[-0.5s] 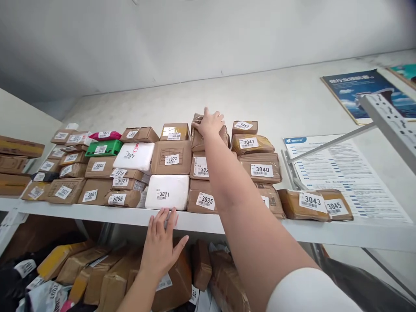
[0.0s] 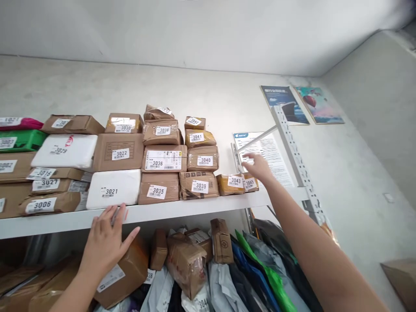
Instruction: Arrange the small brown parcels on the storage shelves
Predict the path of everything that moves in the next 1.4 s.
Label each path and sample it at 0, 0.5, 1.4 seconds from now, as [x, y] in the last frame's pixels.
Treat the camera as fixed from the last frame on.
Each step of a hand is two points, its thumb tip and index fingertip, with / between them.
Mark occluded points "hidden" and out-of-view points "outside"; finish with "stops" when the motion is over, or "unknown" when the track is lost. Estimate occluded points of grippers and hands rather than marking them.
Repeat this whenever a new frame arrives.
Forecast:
small brown parcel labeled 3045: [250, 183] [250, 170] [232, 163]
right hand: [242, 161]/[243, 155] [248, 171]/[258, 164] [220, 173]/[242, 154]

